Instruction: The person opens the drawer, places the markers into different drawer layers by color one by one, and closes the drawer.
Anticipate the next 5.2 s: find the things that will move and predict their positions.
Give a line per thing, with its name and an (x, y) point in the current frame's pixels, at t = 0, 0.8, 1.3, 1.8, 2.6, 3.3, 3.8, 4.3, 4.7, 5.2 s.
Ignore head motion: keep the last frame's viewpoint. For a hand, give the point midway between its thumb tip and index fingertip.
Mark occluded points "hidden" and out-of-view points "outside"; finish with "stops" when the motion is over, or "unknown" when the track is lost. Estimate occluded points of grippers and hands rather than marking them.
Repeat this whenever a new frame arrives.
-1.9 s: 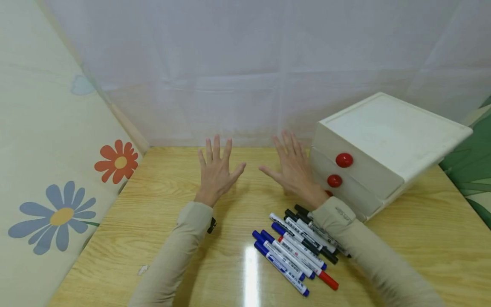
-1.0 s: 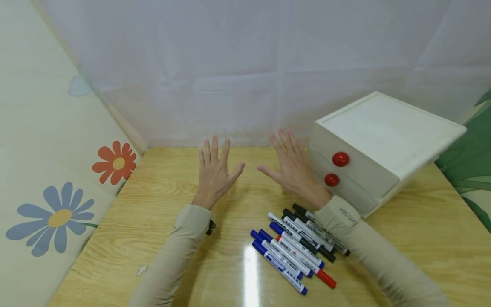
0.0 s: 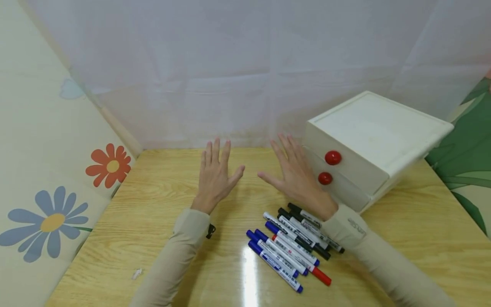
left hand: (239, 154) (247, 157) (252, 158) (260, 158) (273, 158) (282, 159) (286, 158) (289, 158) unknown
right hand: (269, 156) (276, 165) (282, 171) (291, 178) (314, 179) (340, 173) (353, 171) (373, 166) (382, 165) (391, 166)

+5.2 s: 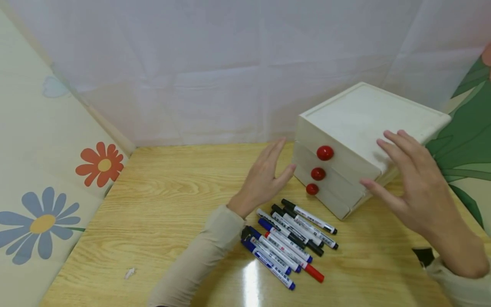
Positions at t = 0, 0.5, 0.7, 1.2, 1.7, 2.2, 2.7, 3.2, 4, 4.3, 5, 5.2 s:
cream top drawer with red knob: (334, 153) (334, 153) (334, 153) (334, 153) (334, 153) (333, 152) (333, 153) (329, 155) (320, 161) (318, 163) (313, 167) (311, 168)
right hand: (381, 161) (388, 164) (390, 165) (388, 166) (388, 167) (388, 167) (388, 167) (388, 167) (394, 163) stops

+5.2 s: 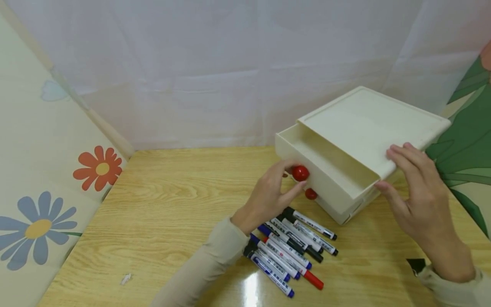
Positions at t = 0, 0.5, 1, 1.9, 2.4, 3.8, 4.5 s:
cream top drawer with red knob: (310, 172) (306, 175) (304, 177) (302, 178) stops
left hand: (310, 176) (306, 178) (303, 180) (298, 182) stops

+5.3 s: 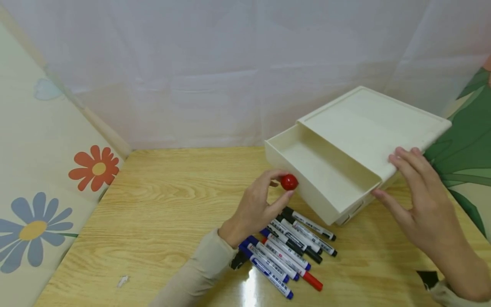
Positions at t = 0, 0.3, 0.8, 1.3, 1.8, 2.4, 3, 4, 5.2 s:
left hand: (296, 184) (295, 184) (295, 185) (295, 185) (296, 186) (296, 186) (293, 187) (287, 198) (293, 206)

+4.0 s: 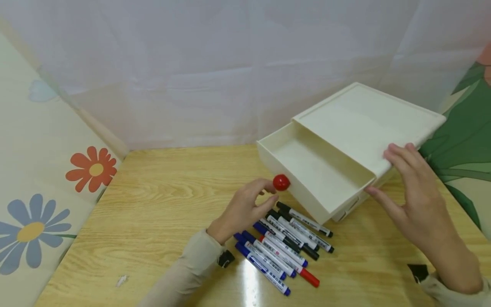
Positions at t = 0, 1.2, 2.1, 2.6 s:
left hand: (282, 196) (290, 204) stops

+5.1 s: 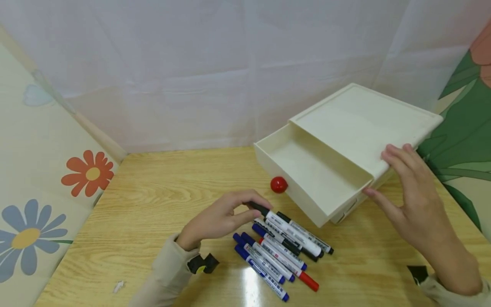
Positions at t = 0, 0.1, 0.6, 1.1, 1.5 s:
white marker with black cap: (285, 228) (284, 227) (285, 214) (289, 181) (294, 165)
left hand: (271, 212) (268, 211) (265, 198) (266, 166) (274, 148)

